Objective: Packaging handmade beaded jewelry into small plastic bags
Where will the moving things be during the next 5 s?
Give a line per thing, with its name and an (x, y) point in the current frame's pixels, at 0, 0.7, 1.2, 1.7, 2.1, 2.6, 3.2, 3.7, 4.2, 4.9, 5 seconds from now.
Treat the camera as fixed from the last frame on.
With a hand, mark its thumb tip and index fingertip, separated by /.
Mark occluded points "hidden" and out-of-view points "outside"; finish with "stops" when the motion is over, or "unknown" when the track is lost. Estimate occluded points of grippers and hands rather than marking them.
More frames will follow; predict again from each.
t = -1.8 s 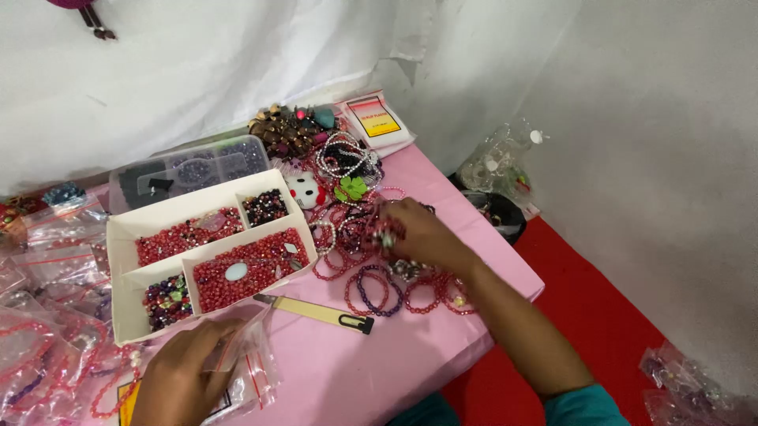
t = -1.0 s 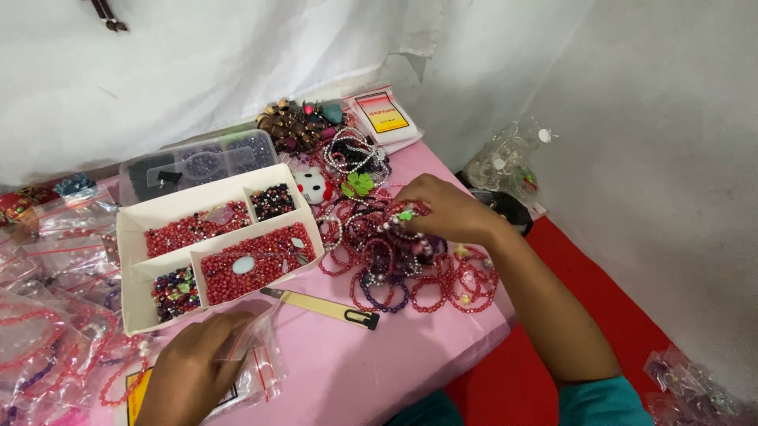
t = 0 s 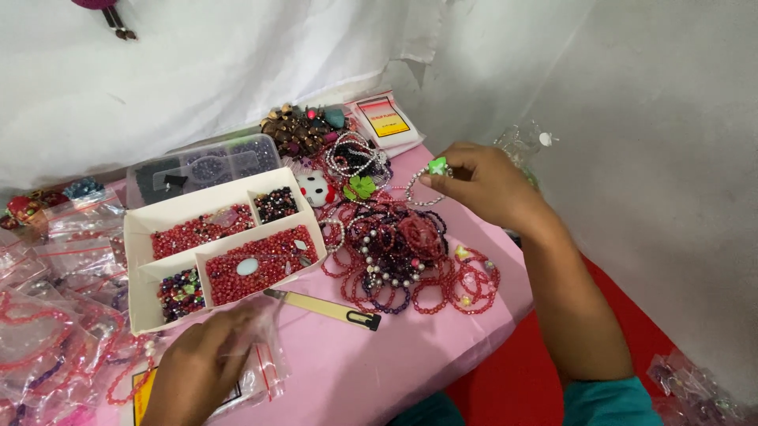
silver bead bracelet with green charm: (428, 186) (284, 303) (273, 311) (278, 309) (278, 304) (278, 305) (276, 312) (288, 273) (285, 273) (275, 302) (274, 305)
small clear zip bag: (255, 331) (178, 399) (178, 399) (178, 399) (178, 399) (178, 399) (178, 399) (203, 365) (190, 376) (210, 379) (207, 380)
left hand: (251, 339)/(244, 316) (222, 313)/(196, 294) (246, 317)/(252, 303) (243, 312)/(250, 296) (231, 308)/(246, 295) (250, 322)/(249, 300) (249, 318)/(252, 301) (237, 321)/(213, 302) (249, 327)/(237, 298) (270, 334)/(254, 311) (265, 329)/(252, 311)
right hand: (423, 178)/(437, 186) (305, 275)/(287, 279) (297, 288)/(285, 294) (300, 281)/(282, 288) (302, 275)/(285, 283) (293, 284)/(284, 288) (286, 299)/(271, 307) (306, 268)/(292, 261) (306, 269)/(290, 258) (292, 289)/(277, 290) (292, 293)/(269, 292)

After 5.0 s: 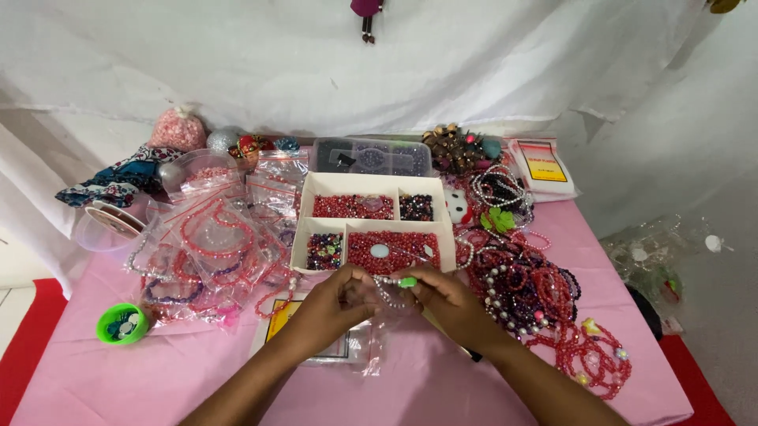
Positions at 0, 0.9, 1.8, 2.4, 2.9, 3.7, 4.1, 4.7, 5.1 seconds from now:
silver bead bracelet with green charm: (393, 291) (405, 302) (392, 324) (388, 325) (387, 322) (393, 331) (369, 331) (405, 335) (408, 356)
small clear zip bag: (370, 325) (378, 326) (375, 338) (377, 340) (378, 335) (386, 333) (365, 317) (402, 325) (403, 343)
left hand: (377, 309)/(372, 288) (380, 310)/(374, 293) (382, 316)/(381, 296) (380, 316)/(381, 296) (380, 310)/(380, 292) (378, 303)/(370, 299) (353, 267)/(350, 272) (372, 299)/(374, 299) (385, 309)/(383, 305)
right hand: (412, 288)/(393, 278) (417, 281)/(406, 279) (396, 309)/(392, 304) (400, 308)/(382, 295) (400, 301)/(387, 293) (403, 296)/(395, 300) (403, 301)/(396, 284) (414, 284)/(406, 279) (390, 323)/(382, 298)

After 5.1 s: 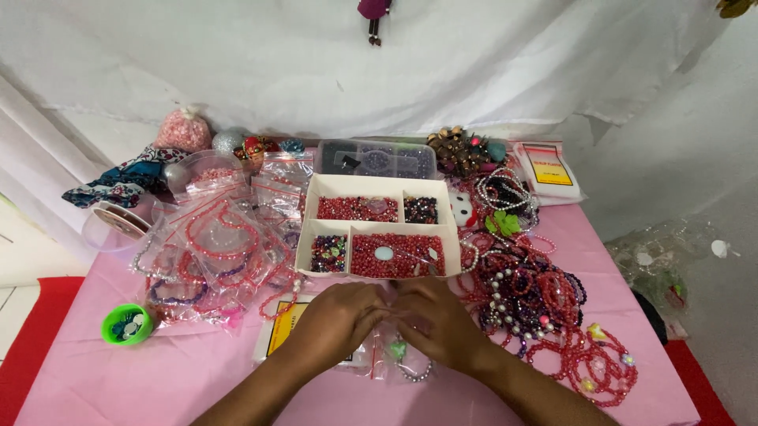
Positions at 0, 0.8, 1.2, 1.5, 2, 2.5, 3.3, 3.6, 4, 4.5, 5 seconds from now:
silver bead bracelet with green charm: (412, 359) (407, 336) (400, 314) (399, 313) (363, 268) (226, 225) (224, 238) stops
small clear zip bag: (406, 346) (402, 327) (395, 312) (393, 312) (356, 267) (211, 208) (211, 223) (218, 237) stops
pack of zip bags with yellow label: (320, 336) (320, 336) (320, 336) (320, 336) (320, 336) (320, 336) (320, 336) (320, 336) (329, 334) (344, 322) (343, 324)
left hand: (389, 310)/(387, 307) (379, 300)/(376, 299) (367, 286)/(365, 285) (367, 288)/(365, 286) (328, 257)/(338, 249) (187, 206)/(190, 195) (253, 224)/(233, 189) (356, 280)/(361, 284) (357, 390)/(384, 299) (377, 358)/(388, 281) (383, 354)/(393, 275)
right hand: (393, 325)/(386, 299) (407, 306)/(399, 294) (416, 294)/(414, 293) (422, 289)/(418, 289) (442, 279)/(437, 271) (440, 276)/(431, 273) (432, 278)/(426, 280) (415, 290)/(407, 290) (399, 311)/(402, 311) (395, 317)/(402, 317) (400, 301)/(396, 313)

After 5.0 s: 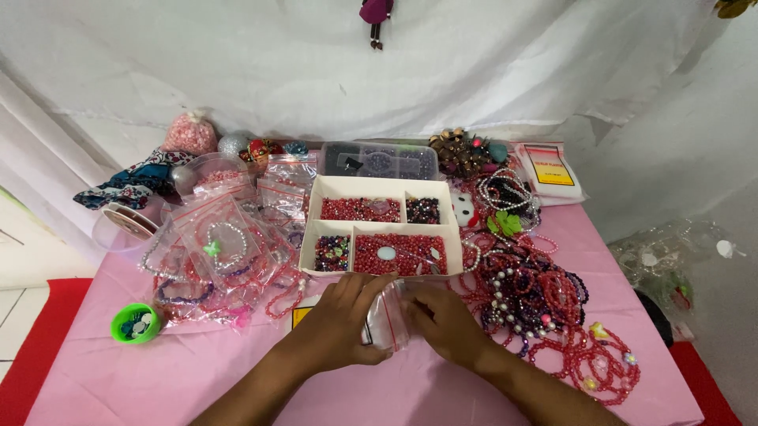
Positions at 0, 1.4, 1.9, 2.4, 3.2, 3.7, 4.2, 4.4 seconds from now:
small clear zip bag: (390, 315) (395, 304) (382, 283) (380, 271) (381, 275) (388, 278) (406, 266) (399, 266)
left hand: (384, 354)/(393, 276) (374, 289)/(373, 286) (395, 319)/(385, 310) (386, 312)/(375, 320) (398, 325)/(393, 312) (403, 332)/(387, 332) (368, 285)/(373, 276) (376, 294)/(382, 269)
right hand: (400, 301)/(396, 313) (410, 296)/(409, 302) (409, 300)/(423, 313) (408, 304)/(414, 312) (399, 320)/(388, 287) (404, 323)/(381, 292) (421, 296)/(429, 255) (409, 308)/(423, 257)

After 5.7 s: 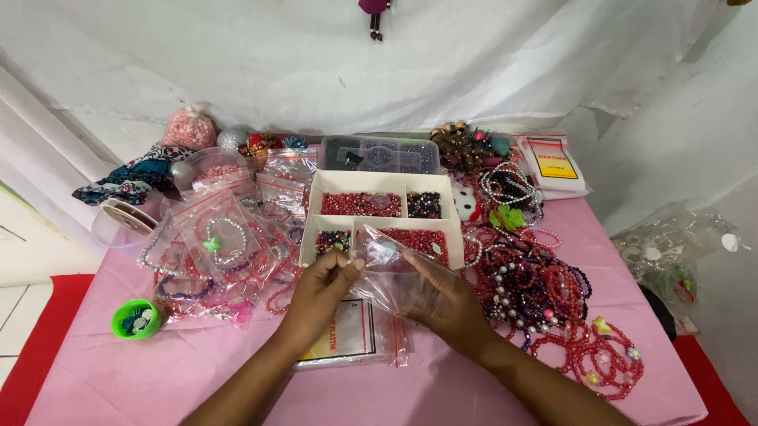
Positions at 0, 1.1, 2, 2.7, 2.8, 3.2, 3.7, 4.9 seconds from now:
small clear zip bag: (397, 275) (394, 277) (402, 314) (392, 316) stops
tangled bunch of purple, red and pearl bracelets: (539, 290) (539, 290) (539, 290) (520, 279) (518, 276) (590, 256) (551, 274) (554, 277)
left hand: (360, 263)/(347, 281) (361, 264)/(370, 265) (391, 306)/(392, 290) (371, 299)/(379, 283) stops
right hand: (399, 311)/(408, 253) (394, 315)/(401, 258) (397, 326)/(388, 299) (494, 319)/(510, 249) (506, 301)/(507, 257) (584, 245)/(580, 216) (552, 259)/(548, 238) (558, 246)/(559, 247)

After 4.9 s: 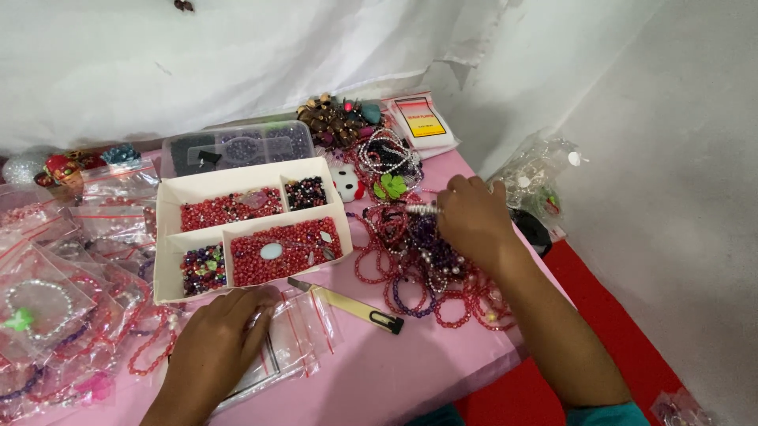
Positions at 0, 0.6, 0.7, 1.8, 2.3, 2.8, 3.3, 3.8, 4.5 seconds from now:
small clear zip bag: (298, 327) (301, 325) (301, 325) (296, 342) stops
black and silver bead bracelet: (409, 211) (386, 221) (400, 206) (297, 288) (294, 283) (283, 288) (280, 294) (273, 311) (265, 319)
left hand: (268, 314)/(273, 300) (268, 313)/(273, 299) (268, 314)/(273, 298) (282, 322)/(294, 305) (272, 306)/(277, 301) (247, 289)/(260, 286) (241, 285)/(256, 284) (269, 304)/(267, 281) (282, 317)/(278, 303)
right hand: (441, 206)/(443, 206) (386, 226)/(389, 224) (403, 196)/(401, 199) (314, 254)/(288, 263) (326, 244)/(312, 255) (325, 258)/(314, 265) (312, 287)/(308, 299) (303, 294)/(290, 297) (290, 307)/(279, 306)

